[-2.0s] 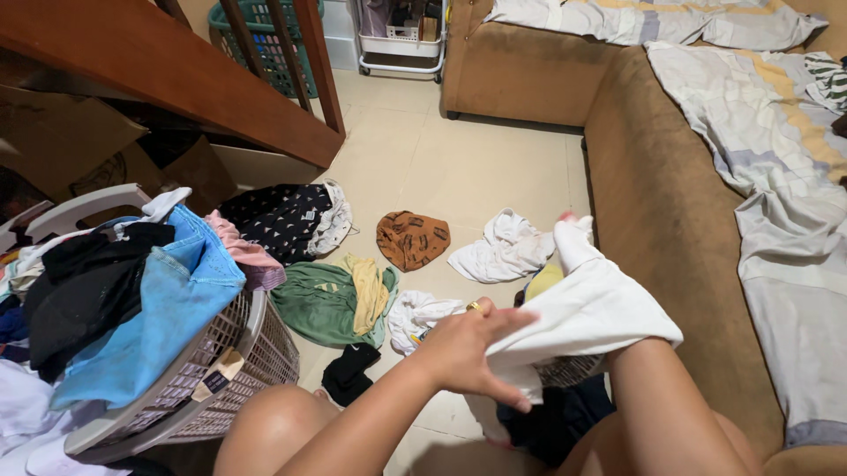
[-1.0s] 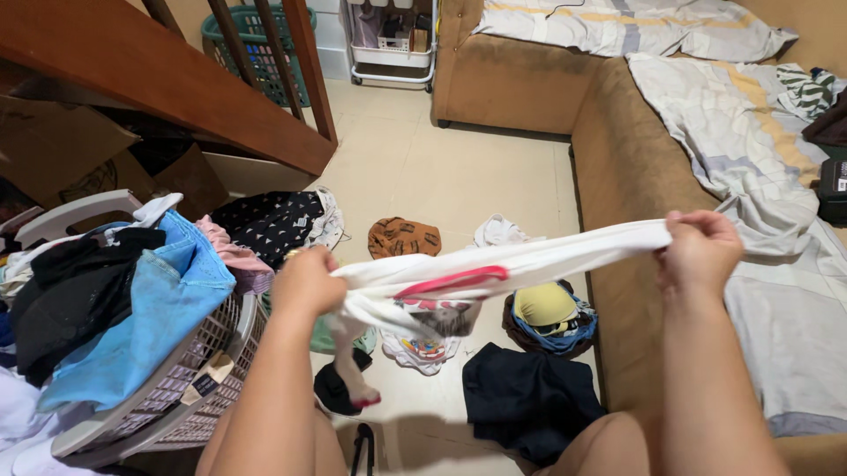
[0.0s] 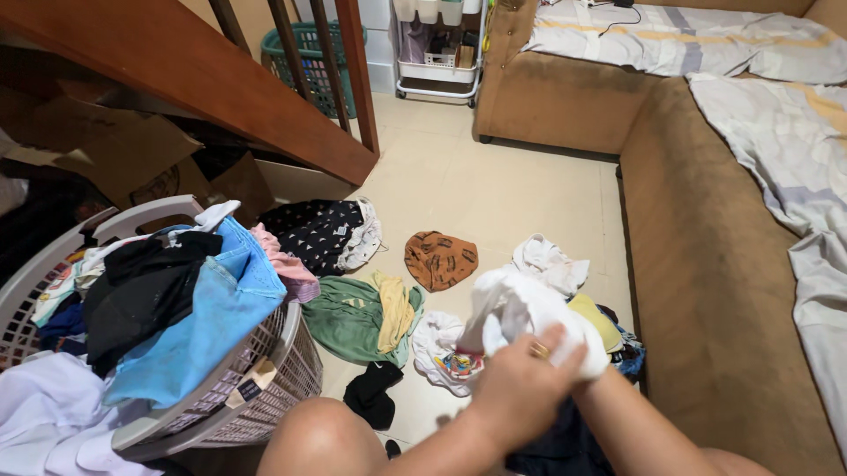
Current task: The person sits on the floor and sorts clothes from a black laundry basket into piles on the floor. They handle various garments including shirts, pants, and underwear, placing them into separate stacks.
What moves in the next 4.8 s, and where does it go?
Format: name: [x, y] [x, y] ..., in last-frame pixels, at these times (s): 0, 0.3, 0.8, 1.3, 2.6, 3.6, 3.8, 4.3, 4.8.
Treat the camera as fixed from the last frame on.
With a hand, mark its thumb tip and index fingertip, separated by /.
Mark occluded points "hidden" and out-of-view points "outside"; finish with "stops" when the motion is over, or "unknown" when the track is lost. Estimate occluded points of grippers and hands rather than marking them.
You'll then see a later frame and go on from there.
white printed shirt with red trim: [529, 315] [592, 300] [588, 313] [585, 321] [436, 303] [456, 350] stops
black cap: [143, 299] [143, 299] [143, 299] [143, 299] [143, 299] [143, 299] [143, 299] [143, 299] [177, 266]
left hand: [559, 378]/[573, 356] [557, 371]/[582, 339] [598, 391]/[585, 388] [621, 436]/[607, 436] [335, 250]/[350, 256] [448, 277]/[445, 285] [436, 259]/[440, 262] [132, 327]/[49, 286] [82, 277]/[85, 271]
right hand: [499, 308]/[484, 305] [549, 257]/[533, 246] [528, 295]/[512, 271] [549, 241]/[526, 234] [707, 291]/[701, 278] [557, 330]/[528, 302] [552, 329]/[529, 305] [417, 292]/[405, 282] [346, 286]/[329, 275]

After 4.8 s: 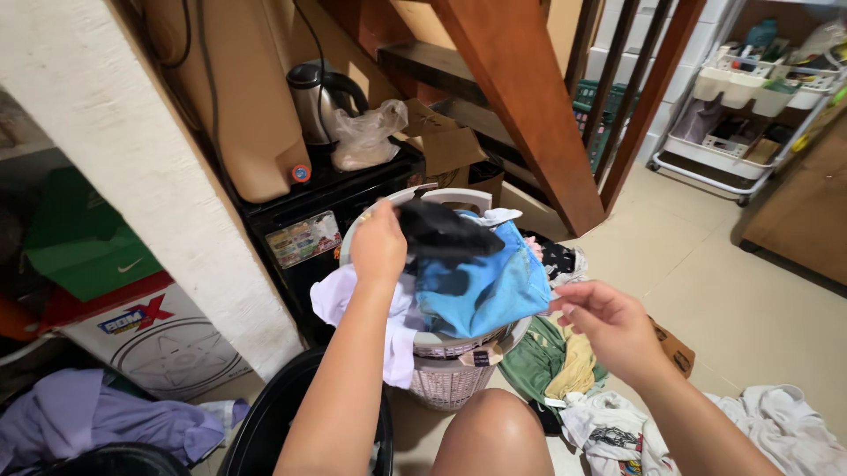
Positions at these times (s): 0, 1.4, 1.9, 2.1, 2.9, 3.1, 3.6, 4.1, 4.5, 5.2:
black cap: [443, 233] outside stops
black sock: hidden [760, 471] [760, 471] [759, 456] outside [845, 424] [576, 303] [563, 335] [582, 339] [746, 446]
black sock: [502, 423] [502, 423] [502, 423] [502, 423] [502, 423] [502, 423] [502, 423] [507, 430] [661, 382] [772, 412]
left hand: [393, 215]/[393, 212] [655, 380]/[662, 368] [568, 299]/[566, 289] [617, 348]/[618, 331] [593, 333]/[591, 326] [603, 340]/[599, 332] [578, 302]/[568, 306] [567, 305]/[551, 307] [579, 302]/[585, 317] [728, 353]/[781, 405]
right hand: [568, 309]/[555, 293] [837, 455]/outside [636, 407]/[633, 393] [707, 473]/[711, 460] outside outside [559, 402]/[547, 374] [523, 436]/[519, 407] [674, 351]/[673, 343] [771, 454]/[795, 428]

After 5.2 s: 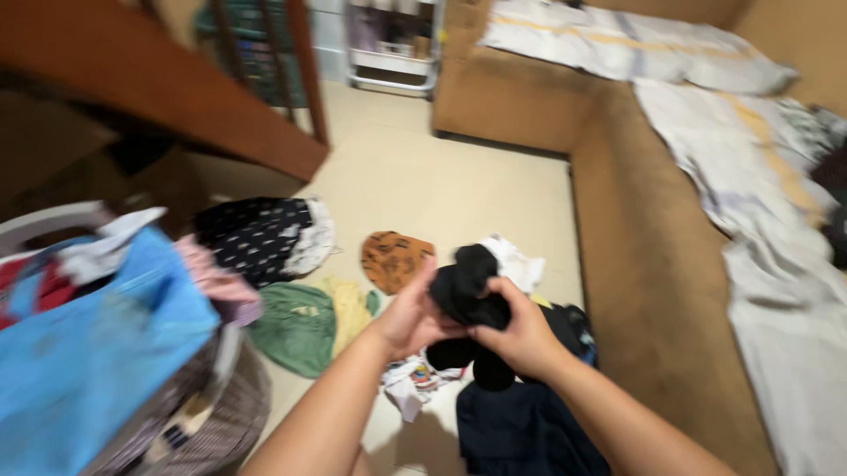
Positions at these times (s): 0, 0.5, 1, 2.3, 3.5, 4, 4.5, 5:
black sock: [463, 324] [564, 317] [564, 317] [564, 317] hidden hidden hidden hidden
black sock: [474, 280] [567, 303] [567, 303] [567, 303] hidden hidden hidden hidden
light blue tote bag: [93, 350] [93, 350] [93, 350] [491, 233] [592, 294] stops
brown and yellow camouflage shorts: hidden hidden hidden [48, 310] [48, 310] [48, 310] [75, 314] [332, 264]
left hand: [424, 256]/[473, 275] [415, 260]/[443, 284] [283, 287]/[269, 286] [365, 292]/[377, 276] [322, 290]/[311, 281] [146, 290]/[118, 261] [172, 317]/[145, 329] [285, 269]/[291, 258]
right hand: [475, 324]/[482, 292] [636, 208]/[653, 195] [489, 227]/[505, 199] [583, 183]/[569, 169] [512, 322]/[503, 299] [247, 240]/[240, 223] [153, 303]/[124, 291] [397, 200]/[376, 202]

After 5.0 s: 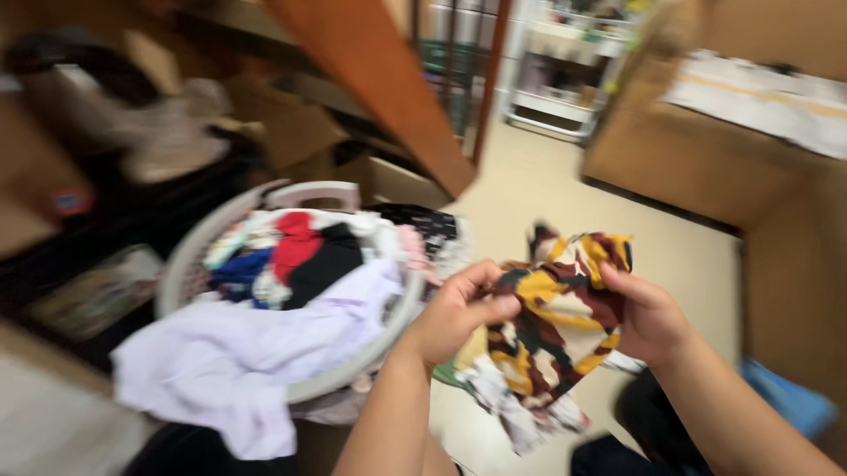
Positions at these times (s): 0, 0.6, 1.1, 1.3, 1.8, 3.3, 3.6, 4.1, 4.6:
brown and yellow camouflage shorts: [559, 315] [680, 475] [693, 444] [700, 473] outside outside stops
pale lavender shirt: [238, 360] [238, 360] [238, 360] [238, 360] [238, 360] [238, 360] [252, 350] [393, 296] [741, 431]
left hand: [507, 304]/[509, 296] [644, 426]/[654, 385] [555, 420]/[587, 338] [571, 447]/[573, 338] outside/[570, 454] [556, 346]/[539, 317] [365, 308]/[340, 254] [514, 251]/[536, 250] [604, 419]/[596, 403]
right hand: [605, 268]/[575, 263] outside/[643, 424] [716, 455]/[699, 413] outside/[740, 423] outside/[658, 446] [657, 402]/[651, 372] [550, 331]/[540, 306] [515, 277]/[492, 270] [840, 403]/[797, 374]

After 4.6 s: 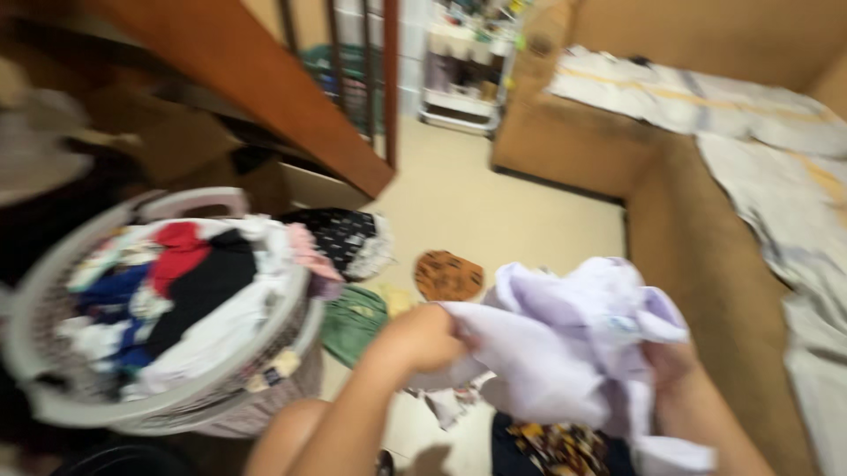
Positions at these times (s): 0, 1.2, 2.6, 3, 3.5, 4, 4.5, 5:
pale lavender shirt: [576, 341] [475, 403] [480, 417] [474, 418] [484, 415] [480, 418] [479, 418] [460, 382]
left hand: [466, 352]/[464, 342] [480, 349]/[484, 342] [518, 362]/[509, 361] [506, 363]/[499, 357] [512, 363]/[500, 355] [513, 370]/[494, 362] [502, 367]/[491, 358] [405, 275]/[411, 278]
right hand: [638, 304]/[614, 289] [517, 366]/[509, 359] [524, 357]/[516, 350] [517, 363]/[512, 360] [518, 348]/[510, 355] [514, 353]/[508, 362] [507, 356]/[502, 367] [563, 395]/[550, 386]

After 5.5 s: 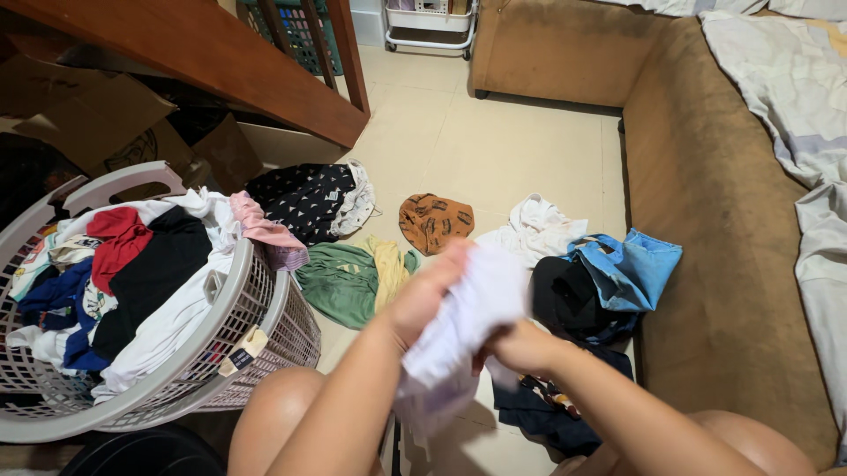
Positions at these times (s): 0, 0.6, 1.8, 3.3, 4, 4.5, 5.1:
pale lavender shirt: [461, 324] [531, 338] [477, 360] [469, 249] [172, 320] stops
black garment: [156, 275] [156, 275] [156, 275] [156, 275] [156, 275] [156, 275] [121, 261]
left hand: [461, 256]/[482, 251] [469, 262]/[480, 264] [511, 308]/[501, 307] [398, 221]/[394, 217] [393, 214]/[383, 211] [226, 212]/[193, 204] [62, 264]/[32, 268]
right hand: [475, 323]/[458, 315] [507, 331]/[497, 326] [481, 308]/[469, 310] [557, 189]/[545, 168] [515, 184]/[518, 151] [301, 191]/[288, 177] [149, 237]/[143, 223]

